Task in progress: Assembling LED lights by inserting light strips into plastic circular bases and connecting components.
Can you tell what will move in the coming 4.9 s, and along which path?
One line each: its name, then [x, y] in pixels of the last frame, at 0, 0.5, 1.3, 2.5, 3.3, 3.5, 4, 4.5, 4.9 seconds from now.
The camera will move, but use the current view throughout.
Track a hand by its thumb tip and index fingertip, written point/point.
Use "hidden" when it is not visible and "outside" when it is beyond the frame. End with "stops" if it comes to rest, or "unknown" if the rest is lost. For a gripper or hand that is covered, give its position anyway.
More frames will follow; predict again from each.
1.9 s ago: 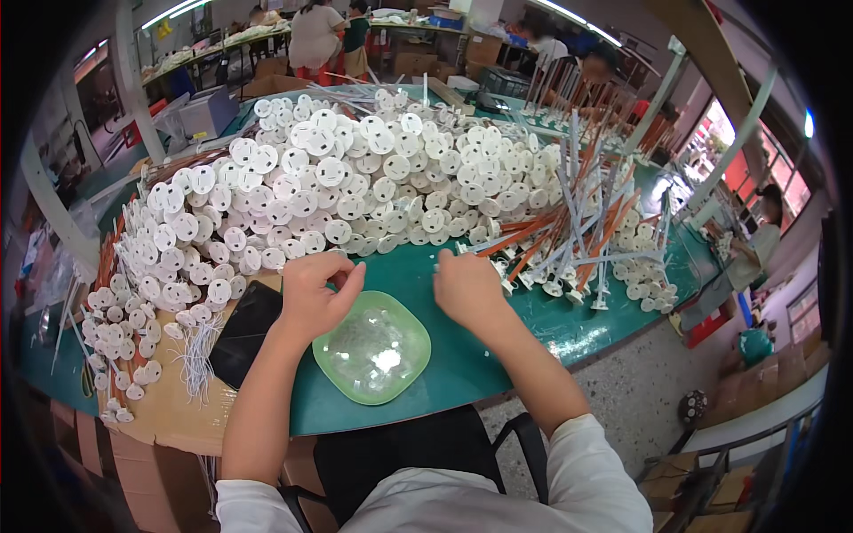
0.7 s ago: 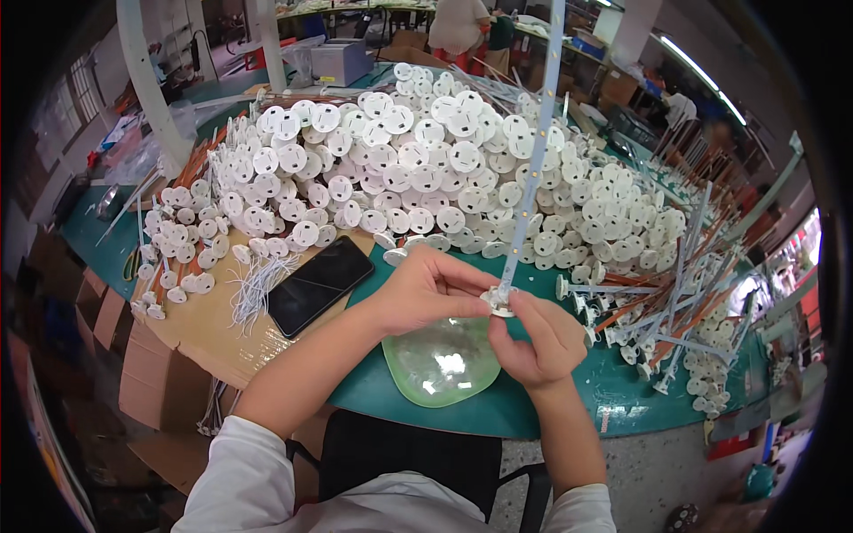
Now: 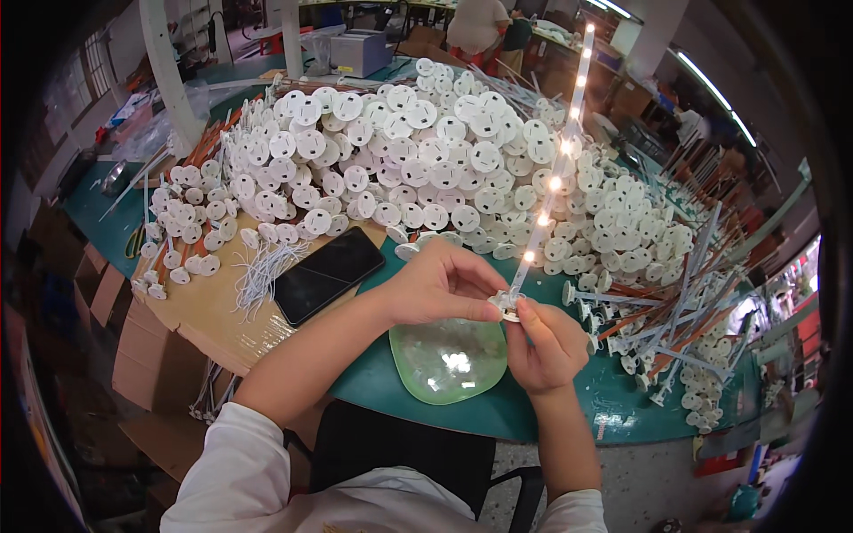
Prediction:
LED strip with round white base: [561, 167] [520, 168] [433, 122] [429, 140] [408, 140] [401, 141] [407, 170] [428, 192] [423, 209]
left hand: [493, 315]/[511, 290] [479, 312]/[499, 289] [468, 256]/[477, 221] [477, 269]/[492, 226] [480, 293]/[491, 242] [483, 296]/[493, 245] [486, 278]/[499, 237] [489, 279]/[501, 248] [467, 278]/[477, 250]
right hand: [513, 313]/[520, 299] [508, 307]/[516, 291] [454, 361]/[450, 351] [443, 301]/[443, 292] [451, 311]/[455, 300] [463, 314]/[466, 304] [516, 286]/[519, 280] [512, 297]/[515, 286] [493, 300]/[501, 281]

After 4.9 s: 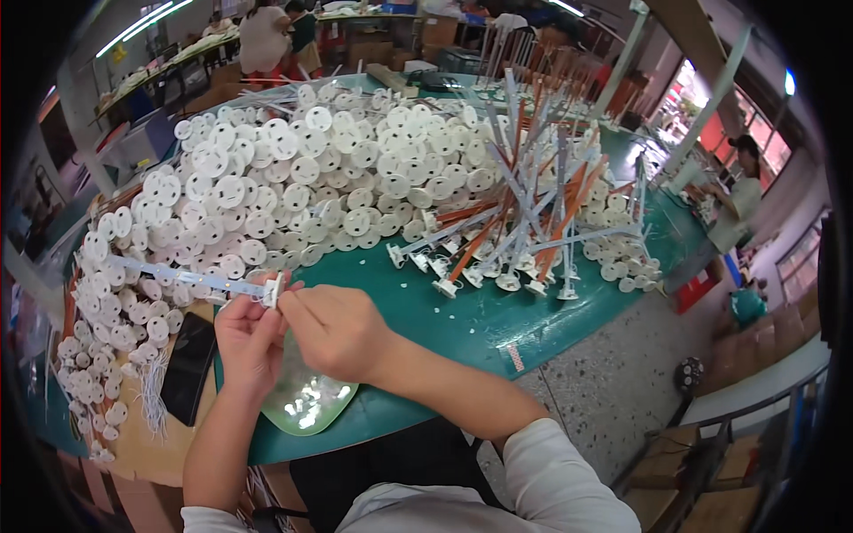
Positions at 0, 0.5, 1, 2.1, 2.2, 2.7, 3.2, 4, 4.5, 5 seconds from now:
LED strip with round white base: [195, 280] [192, 275] [104, 234] hidden hidden hidden hidden hidden hidden hidden
orange-backed LED strip with round white base: [475, 248] [475, 248] [475, 248] [475, 248] [475, 248] [477, 241] [423, 259] [129, 222] [118, 105] [133, 94]
left hand: [273, 310]/[271, 277] [269, 307]/[269, 274] [238, 288]/[238, 254] [214, 266]/[211, 279] [234, 276]/[229, 289] [260, 309]/[254, 311] [267, 308]/[258, 319] [179, 393]/[170, 324] [211, 239]/[209, 162] [220, 244]/[230, 182]
right hand: [296, 319]/[286, 300] [291, 307]/[289, 300] [319, 284]/[318, 278] [436, 330]/[440, 329] [434, 334]/[439, 333] [453, 284]/[475, 262] [380, 292]/[387, 284] [190, 377]/[168, 350] [211, 219]/[200, 175] [231, 214]/[231, 189]

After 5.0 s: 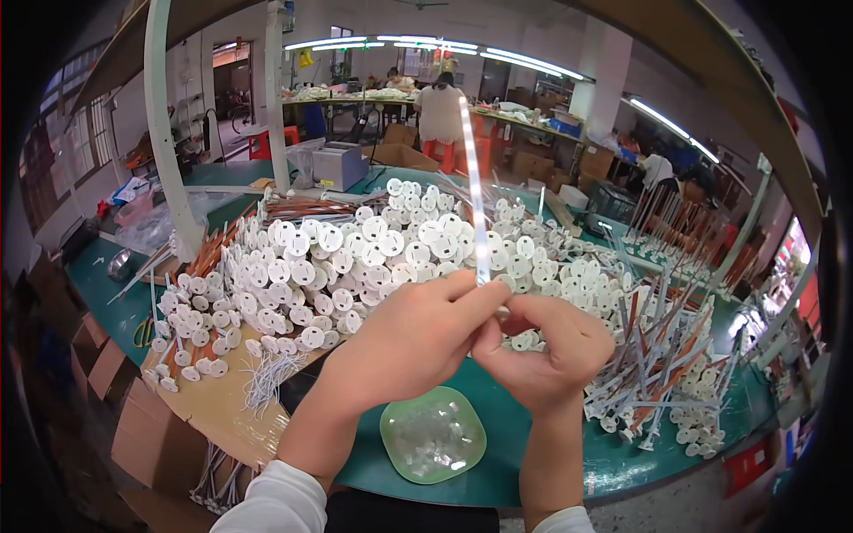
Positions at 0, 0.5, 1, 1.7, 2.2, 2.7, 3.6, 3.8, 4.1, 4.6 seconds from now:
orange-backed LED strip with round white base: [476, 197] [460, 235] [438, 217] [410, 194] [431, 203] [413, 195] [444, 315] [384, 237] [407, 278] [414, 226]
left hand: [466, 328]/[501, 295] [452, 334]/[486, 307] [439, 302]/[456, 284] [478, 362]/[477, 329] [477, 364]/[490, 335] [504, 330]/[509, 301] [488, 373]/[489, 328] [464, 372]/[468, 329] [467, 328]/[455, 286] [472, 328]/[444, 294]
right hand: [494, 317]/[512, 306] [496, 323]/[504, 311] [467, 410]/[468, 391] [450, 467]/[441, 456] [450, 445]/[458, 443] [565, 320]/[567, 318] [544, 346]/[562, 344] [534, 340]/[552, 346] [492, 337]/[502, 315] [498, 333]/[498, 321]

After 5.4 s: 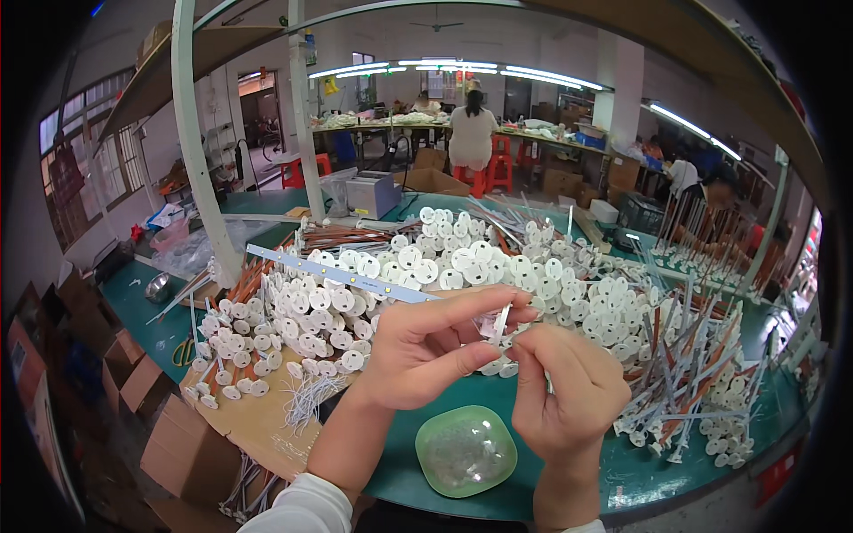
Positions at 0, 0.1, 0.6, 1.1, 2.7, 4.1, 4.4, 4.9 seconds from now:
orange-backed LED strip with round white base: [369, 284] [362, 282] [375, 291] [311, 242] hidden hidden hidden hidden
left hand: [488, 352]/[504, 287] [485, 350]/[501, 288] [496, 358]/[514, 300] [310, 241]/[335, 216] [351, 417]/[332, 380] [484, 407]/[485, 387] [486, 416]/[485, 403] [483, 409]/[481, 398]
right hand: [529, 342]/[531, 339] [525, 342]/[528, 339] [525, 344]/[527, 339] [665, 326]/[661, 299] [657, 340]/[639, 326] [708, 359]/[713, 357] [723, 348]/[729, 344] [687, 442]/[694, 431]

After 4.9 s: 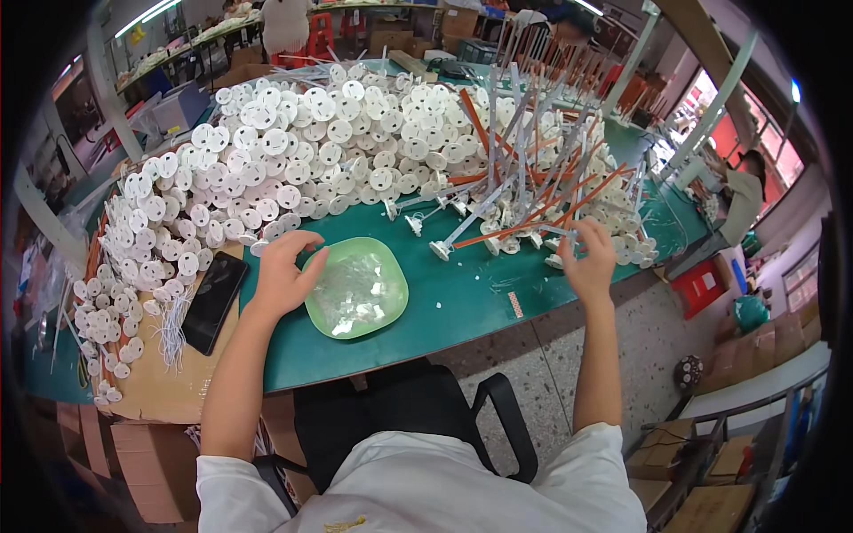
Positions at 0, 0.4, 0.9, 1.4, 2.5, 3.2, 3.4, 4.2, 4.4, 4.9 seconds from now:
LED strip with round white base: hidden hidden [600, 198] [629, 150] [395, 306] [273, 166] [281, 170] [225, 197] [222, 200] [240, 196]
left hand: [323, 254]/[317, 244] [319, 251]/[315, 247] [319, 253]/[315, 250] [319, 254]/[314, 249] [392, 459]/[421, 429] [293, 264]/[329, 239] [290, 259]/[324, 236] [265, 228]/[274, 204] [256, 228]/[269, 204] [284, 240]/[293, 212]
right hand: [573, 237]/[576, 224] [560, 259]/[566, 233] [584, 198]/[586, 198] [616, 142]/[621, 156] [410, 279]/[401, 262] [325, 267]/[315, 258] [332, 261]/[316, 252] [361, 300]/[349, 287] [363, 306]/[352, 298] [357, 253]/[357, 252]

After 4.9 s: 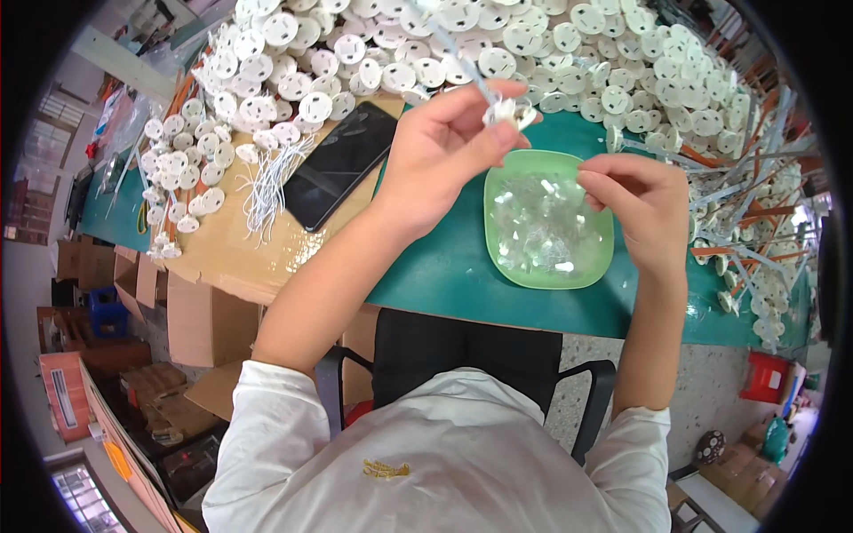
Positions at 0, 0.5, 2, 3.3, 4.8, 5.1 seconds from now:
LED strip with round white base: [443, 33] [343, 205] [375, 395] hidden hidden hidden
left hand: [506, 124]/[518, 88] [516, 341]/[541, 217] [477, 470]/[510, 383] [133, 146]/[134, 139] [265, 300]/[253, 291] [252, 252]/[242, 243]
right hand: [581, 184]/[579, 181] [573, 318]/[573, 311] [505, 435]/[516, 437] [536, 351]/[544, 340] [746, 244]/[751, 236] [807, 261]/[810, 258]

